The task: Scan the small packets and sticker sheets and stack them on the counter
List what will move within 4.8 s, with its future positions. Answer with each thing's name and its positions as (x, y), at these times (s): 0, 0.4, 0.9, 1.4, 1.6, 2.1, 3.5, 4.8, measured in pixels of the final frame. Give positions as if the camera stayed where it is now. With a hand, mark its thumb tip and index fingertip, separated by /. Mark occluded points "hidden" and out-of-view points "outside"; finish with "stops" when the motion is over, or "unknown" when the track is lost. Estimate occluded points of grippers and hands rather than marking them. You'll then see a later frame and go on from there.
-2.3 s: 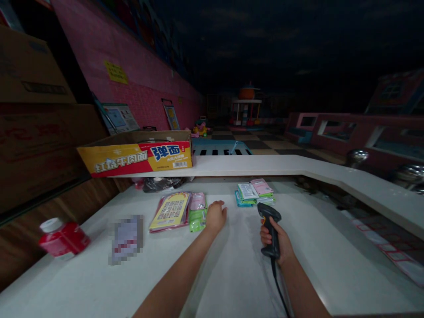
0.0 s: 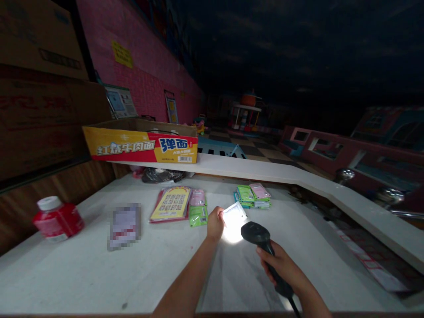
black barcode scanner: (266, 251) (263, 244) (268, 233) stops
white packet: (234, 216) (233, 214) (233, 214) (214, 213) (206, 212) (199, 206) (199, 210) (199, 210)
green packet: (245, 193) (245, 193) (245, 193) (245, 193) (245, 193) (245, 193) (233, 200) (230, 206)
right hand: (256, 247)/(260, 253) (253, 237)/(254, 242) (268, 222)/(260, 226) (269, 224)/(262, 227) (269, 223)/(262, 227) (269, 224)/(262, 227) (270, 218)/(262, 222) (266, 218)/(260, 225)

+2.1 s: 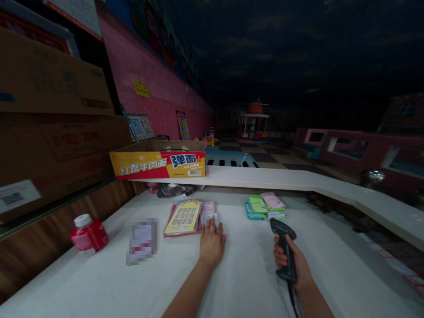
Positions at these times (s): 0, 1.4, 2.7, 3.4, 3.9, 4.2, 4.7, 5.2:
black barcode scanner: (286, 247) (286, 244) (283, 246) (288, 242) (288, 242) (288, 242) (287, 240) (287, 238)
green packet: (257, 204) (245, 211) (242, 218) (223, 211) (212, 209) stops
left hand: (224, 236)/(222, 224) (244, 214)/(238, 217) (239, 227)/(238, 226) (217, 215)/(216, 218) (216, 215)/(215, 213) (226, 225)/(226, 217) (226, 221)/(222, 211) (252, 210)/(250, 210)
right hand: (285, 237)/(278, 241) (286, 231)/(277, 235) (280, 230)/(275, 238) (288, 232)/(283, 234) (288, 232)/(283, 234) (288, 232)/(283, 234) (287, 231)/(282, 233) (288, 227)/(281, 231)

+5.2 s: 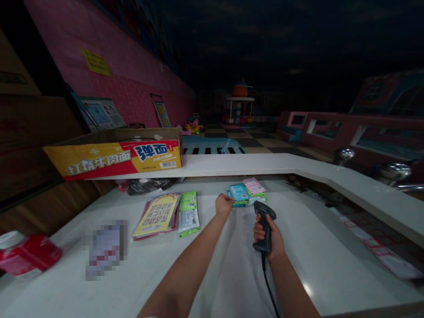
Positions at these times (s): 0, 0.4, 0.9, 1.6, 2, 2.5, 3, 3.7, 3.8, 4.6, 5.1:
black barcode scanner: (264, 225) (264, 225) (262, 229) (260, 254) (260, 230) (264, 232) (264, 231) (264, 230) (264, 230) (274, 229) (272, 228)
blue packet: (238, 192) (236, 195) (221, 208) (220, 209) (220, 209) (205, 212) (185, 220) (186, 216) (187, 220) stops
left hand: (232, 200)/(230, 200) (235, 199)/(231, 200) (215, 221)/(217, 220) (215, 221)/(218, 219) (216, 221)/(219, 219) (203, 220)/(203, 220) (189, 228)/(187, 224) (199, 230)/(203, 222) (200, 229)/(204, 220) (257, 191)/(243, 184) (244, 192)/(243, 188)
right hand: (265, 215)/(259, 219) (265, 214)/(259, 218) (260, 216)/(255, 221) (251, 241)/(250, 249) (259, 218)/(252, 226) (264, 219)/(258, 224) (264, 220)/(259, 224) (265, 219)/(258, 223) (264, 218)/(258, 223) (276, 219)/(270, 222) (276, 217)/(269, 220)

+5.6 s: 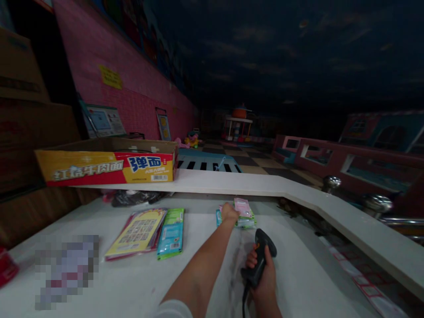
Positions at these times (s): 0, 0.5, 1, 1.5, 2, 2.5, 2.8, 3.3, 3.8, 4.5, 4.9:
black barcode scanner: (260, 257) (252, 260) (237, 287) (248, 260) (253, 259) (253, 259) (254, 260) (253, 259) (255, 255) (259, 254) (254, 258)
pink packet: (242, 208) (205, 231) (203, 233) (204, 233) (182, 222) (177, 225) (177, 224) (175, 218) stops
green packet: hidden (243, 213) (243, 213) (243, 213) (243, 213) (243, 213) (243, 213) (243, 213) (243, 213) (242, 208) (212, 233)
left hand: (240, 214)/(236, 210) (201, 243)/(199, 244) (195, 245)/(195, 250) (197, 246)/(196, 249) (178, 226)/(180, 228) (174, 236)/(172, 229) (186, 248)/(188, 237) (188, 236)/(181, 226) (226, 223)/(227, 219) (242, 215)/(237, 212) (207, 243)/(208, 242)
right hand: (264, 245)/(257, 249) (253, 245)/(246, 250) (227, 274)/(228, 282) (245, 245)/(239, 253) (253, 247)/(248, 251) (254, 247)/(248, 251) (254, 248)/(249, 251) (254, 246)/(249, 249) (258, 243)/(250, 246) (264, 241)/(257, 246) (256, 244)/(248, 247)

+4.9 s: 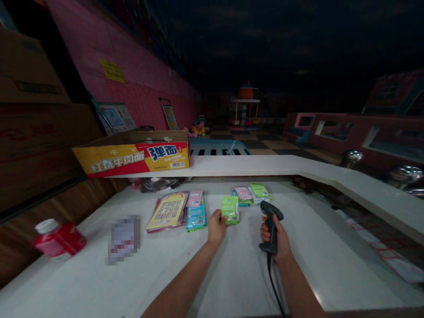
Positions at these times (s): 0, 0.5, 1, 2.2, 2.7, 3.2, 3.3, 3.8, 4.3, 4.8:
black barcode scanner: (270, 226) (264, 253) (267, 249) (272, 227) (272, 226) (272, 226) (271, 226) (272, 223) (278, 222) (275, 222)
green packet: (230, 208) (227, 209) (227, 209) hidden (193, 210) (193, 214) stops
green packet: (259, 191) (259, 191) (259, 191) (259, 191) (259, 191) (259, 191) (259, 191) (259, 191) (260, 187) (245, 197)
right hand: (272, 215)/(264, 218) (256, 242)/(256, 246) (260, 237)/(259, 242) (272, 217)/(268, 220) (272, 217)/(267, 219) (272, 218)/(268, 219) (272, 217)/(267, 219) (274, 213)/(267, 216) (281, 212)/(274, 216) (279, 212)/(271, 215)

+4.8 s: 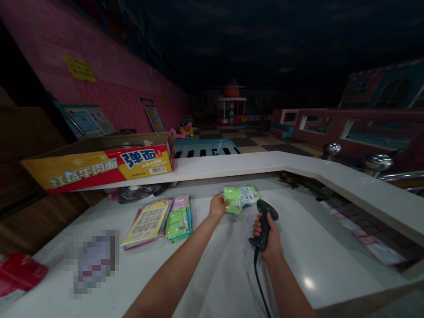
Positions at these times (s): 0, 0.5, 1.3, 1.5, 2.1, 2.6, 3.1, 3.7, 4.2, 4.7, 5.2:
black barcode scanner: (264, 223) (249, 239) (256, 238) (254, 234) (257, 231) stops
green packet: (233, 200) (210, 220) (210, 222) (209, 223) (199, 217) (191, 213) (200, 209) (201, 209) (181, 210) (175, 209) (174, 208)
left hand: (228, 204)/(228, 204) (205, 228)/(205, 230) stops
right hand: (266, 213)/(259, 217) (243, 226)/(241, 234) (253, 225)/(248, 232) (255, 219)/(250, 226) (257, 219)/(253, 225) stops

